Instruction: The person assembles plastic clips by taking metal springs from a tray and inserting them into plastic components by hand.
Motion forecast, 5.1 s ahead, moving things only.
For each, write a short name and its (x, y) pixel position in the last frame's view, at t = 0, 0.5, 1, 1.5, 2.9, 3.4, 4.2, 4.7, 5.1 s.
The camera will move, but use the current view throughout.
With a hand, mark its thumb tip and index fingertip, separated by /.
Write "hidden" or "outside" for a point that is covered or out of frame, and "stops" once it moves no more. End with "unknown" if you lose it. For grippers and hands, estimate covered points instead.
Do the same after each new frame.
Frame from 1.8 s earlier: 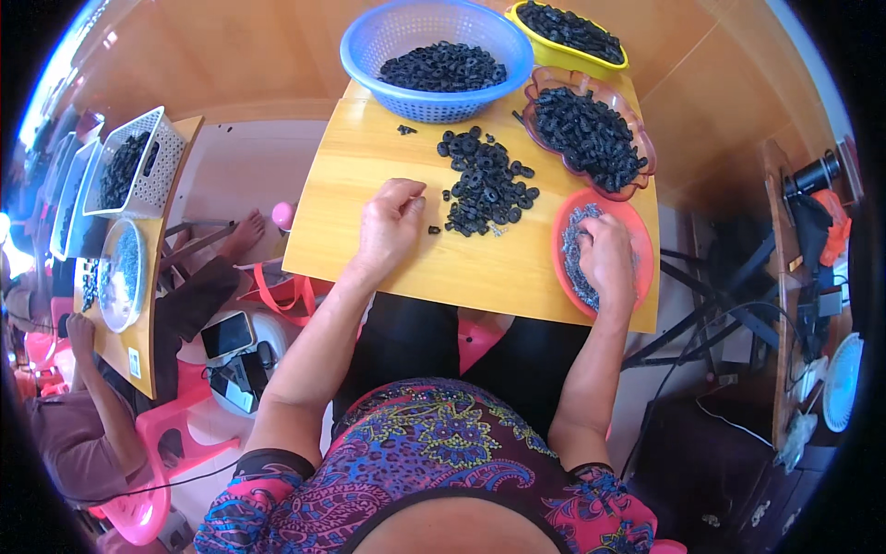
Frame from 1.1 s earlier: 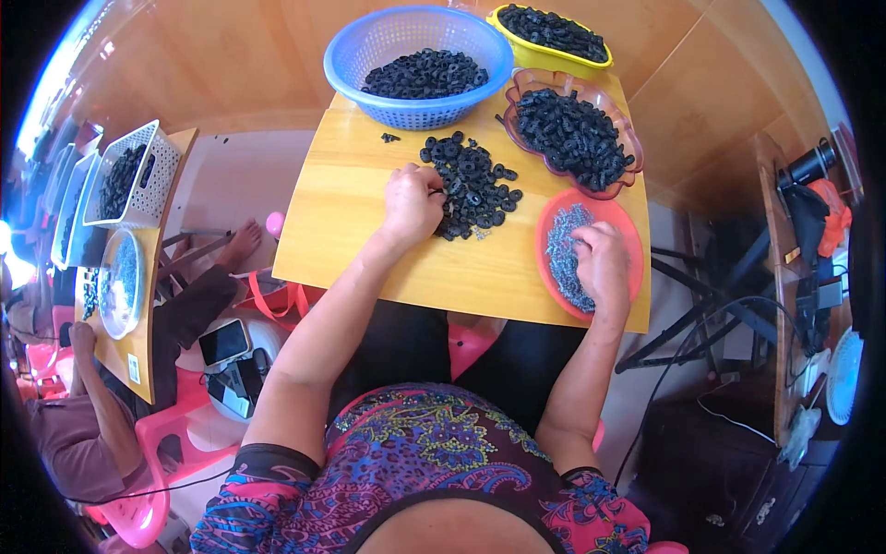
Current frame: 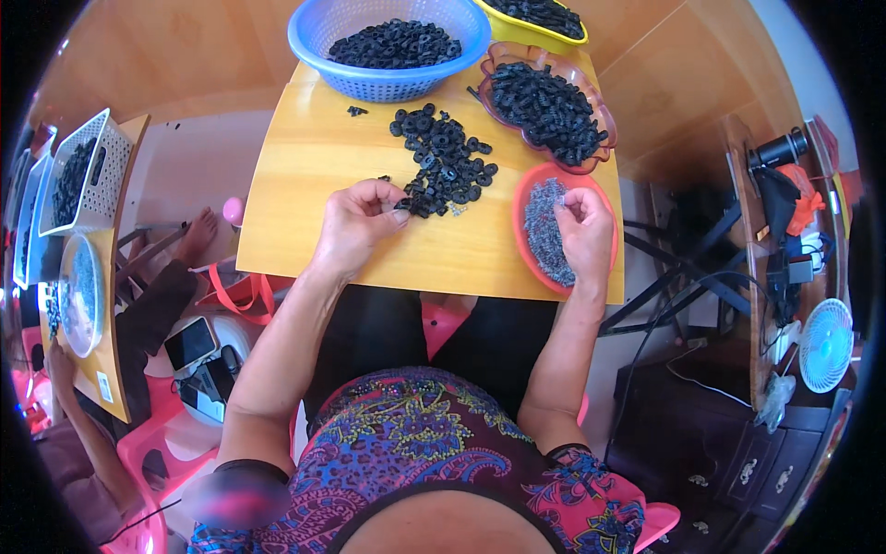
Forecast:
black plastic clip body: (403, 204) (399, 200) (401, 201) (421, 210) (347, 157) (383, 180) (398, 200) (400, 205) (412, 214)
small metal spring: (559, 201) (562, 197) (565, 194) (494, 215) hidden hidden hidden hidden hidden
left hand: (409, 216)/(407, 202) (405, 209)/(404, 200) (405, 209)/(404, 201) (417, 217)/(425, 200) (339, 162)/(342, 151) (376, 184)/(382, 176) (397, 203)/(402, 195) (396, 205)/(401, 198) (406, 212)/(409, 210)
right hand: (560, 208)/(567, 202) (583, 196)/(588, 191) (571, 199)/(572, 190) (501, 220)/(494, 205) (404, 179)/(385, 176) (420, 191)/(418, 184) (412, 206)/(409, 197) (420, 202)/(413, 200) (418, 212)/(417, 211)

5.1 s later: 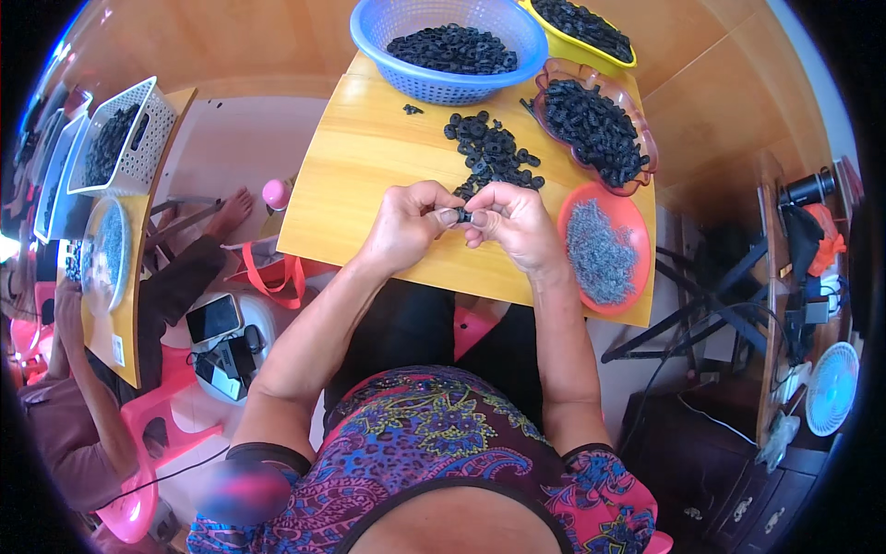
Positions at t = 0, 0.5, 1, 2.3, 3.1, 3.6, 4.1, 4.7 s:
black plastic clip body: (464, 216) (474, 225) (476, 229) hidden hidden hidden hidden hidden
black plastic clip body: hidden hidden hidden hidden hidden hidden (474, 168) (453, 201)
left hand: (457, 214)/(460, 212) (468, 221)/(473, 216) (473, 223)/(481, 217) (452, 197)/(453, 184) (438, 186)/(439, 177) (458, 187)/(457, 171) (472, 178)/(476, 167) (452, 205)/(454, 198)
right hand: (470, 215)/(469, 214) (483, 229)/(479, 226) (486, 234)/(487, 237) (634, 144)/(628, 148) (627, 236)/(628, 231) (625, 229)/(622, 221) (622, 220)/(619, 215) (605, 220)/(600, 216)

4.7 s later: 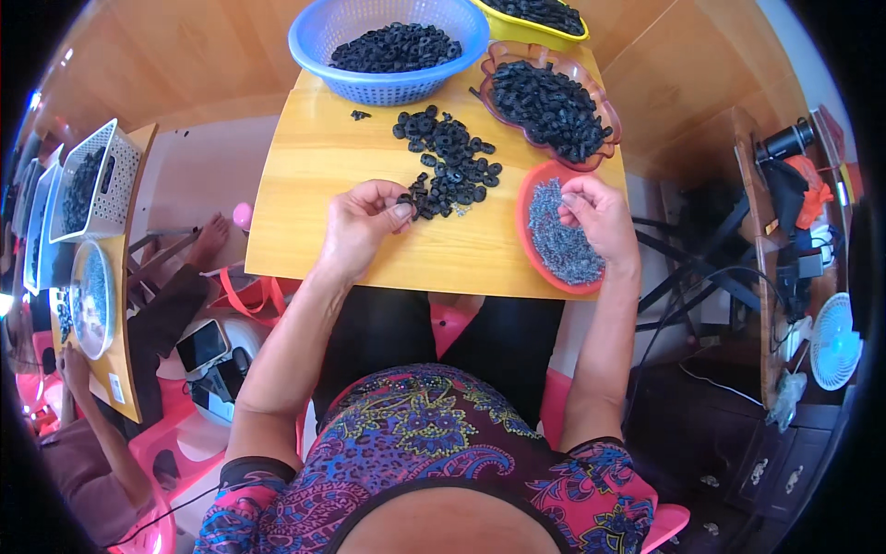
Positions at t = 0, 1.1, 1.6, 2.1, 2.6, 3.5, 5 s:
black plastic clip body: (406, 201) (420, 213) (409, 204) (372, 173) (377, 179) (376, 177) (410, 204)
small metal spring: (565, 201) (427, 210) hidden hidden hidden hidden hidden
left hand: (405, 205)/(407, 198) (422, 222)/(424, 206) (408, 208)/(412, 198) (369, 179)/(372, 173) (374, 184)/(380, 175) (371, 182)/(378, 172) (399, 204)/(408, 190)
right hand: (569, 199)/(563, 196) (435, 209)/(438, 201) (447, 224)/(450, 198) (482, 217)/(481, 203) (497, 197)/(496, 183) (434, 183)/(424, 179) (431, 209)/(427, 200)

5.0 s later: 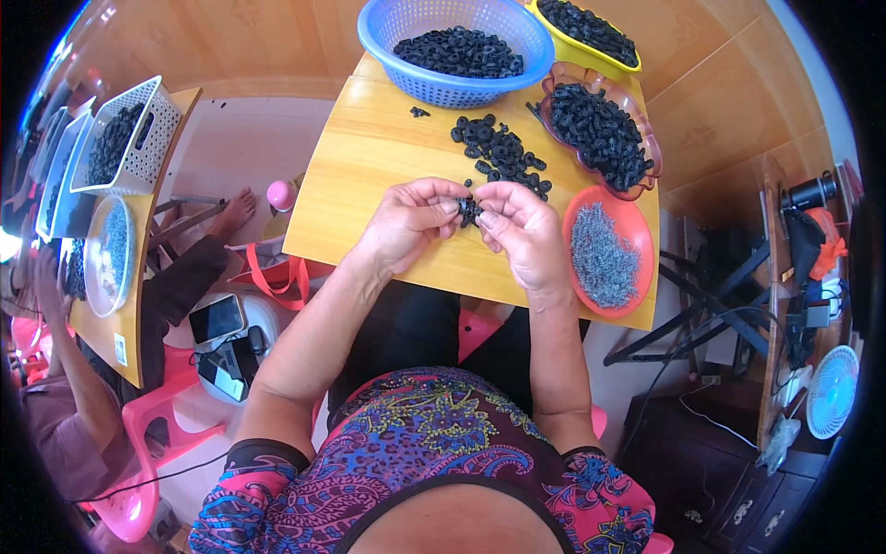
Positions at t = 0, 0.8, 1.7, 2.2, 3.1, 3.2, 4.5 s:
black plastic clip body: (465, 208) (464, 215) (574, 175) hidden hidden hidden hidden
left hand: (454, 207)/(464, 194) (463, 216)/(467, 208) (464, 211)/(466, 195) (453, 204)/(455, 195) (475, 151)/(480, 138) (476, 153)/(480, 141) (424, 180)/(437, 189)
right hand: (486, 216)/(483, 207) (474, 222)/(474, 217) (579, 187)/(578, 181) (625, 223)/(626, 219) (609, 243)/(611, 239) (606, 245)/(608, 240) (529, 250)/(531, 231)

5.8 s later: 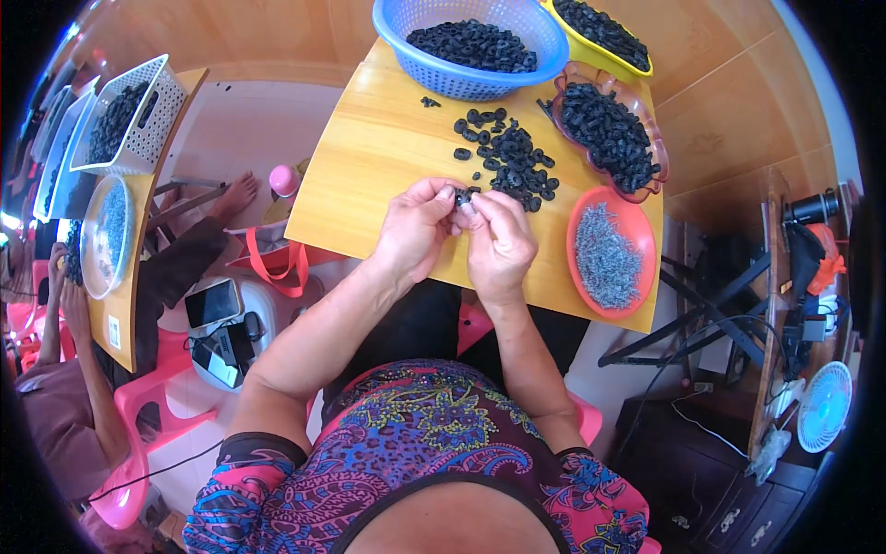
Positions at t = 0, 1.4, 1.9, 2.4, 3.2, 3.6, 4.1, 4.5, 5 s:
black plastic clip body: (461, 197) (433, 167) (452, 181) (452, 182) (467, 192) (557, 172) hidden hidden hidden
left hand: (448, 191)/(463, 188) (424, 166)/(431, 158) (441, 178)/(449, 172) (449, 184)/(453, 171) (462, 196)/(469, 183) (450, 191)/(447, 165) (442, 184)/(440, 168) (437, 184)/(433, 168) (449, 154)/(454, 144)
right hand: (474, 210)/(480, 200) (486, 180)/(480, 172) (464, 195)/(461, 188) (462, 193)/(466, 192) (471, 202)/(475, 199) (563, 189)/(562, 184) (622, 236)/(623, 228) (612, 248)/(611, 237) (613, 246)/(610, 229)

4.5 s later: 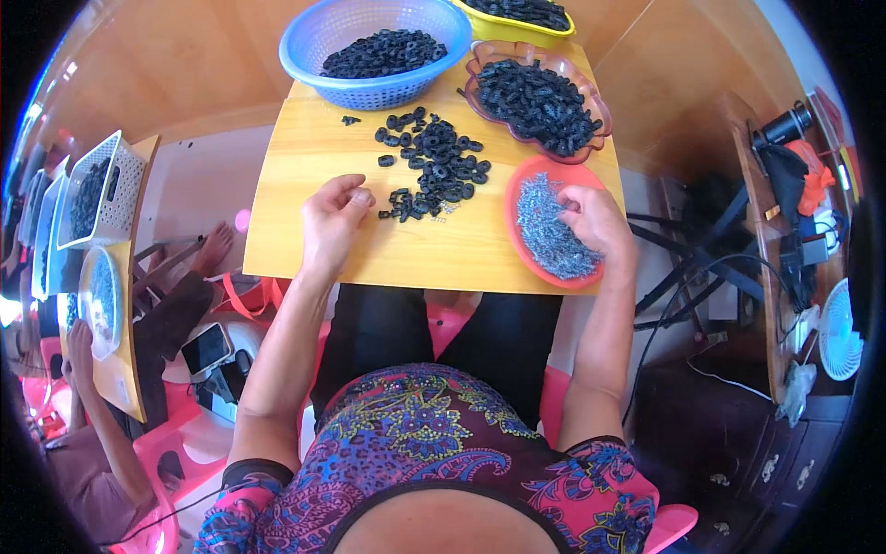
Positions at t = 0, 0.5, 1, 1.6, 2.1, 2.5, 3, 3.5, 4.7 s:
black plastic clip body: (386, 161) (390, 157) (378, 180) (378, 178) (369, 180) (372, 184) (387, 195) (378, 187) (350, 173)
small metal spring: hidden hidden hidden (518, 200) (472, 242) (446, 240) (404, 201) (395, 201) hidden
left hand: (366, 195)/(363, 180) (381, 164)/(384, 153) (374, 191)/(372, 184) (377, 186)/(380, 184) (372, 188)/(370, 188) (376, 192)/(366, 187) (388, 195)/(398, 174) (369, 188)/(376, 178) (340, 169)/(352, 165)
right hand: (566, 218)/(564, 207) (567, 215)/(561, 198) (576, 202)/(576, 198) (527, 199)/(529, 196) (489, 246)/(489, 223) (454, 248)/(452, 237) (415, 209)/(414, 199) (403, 208)/(404, 203) (415, 191)/(415, 189)

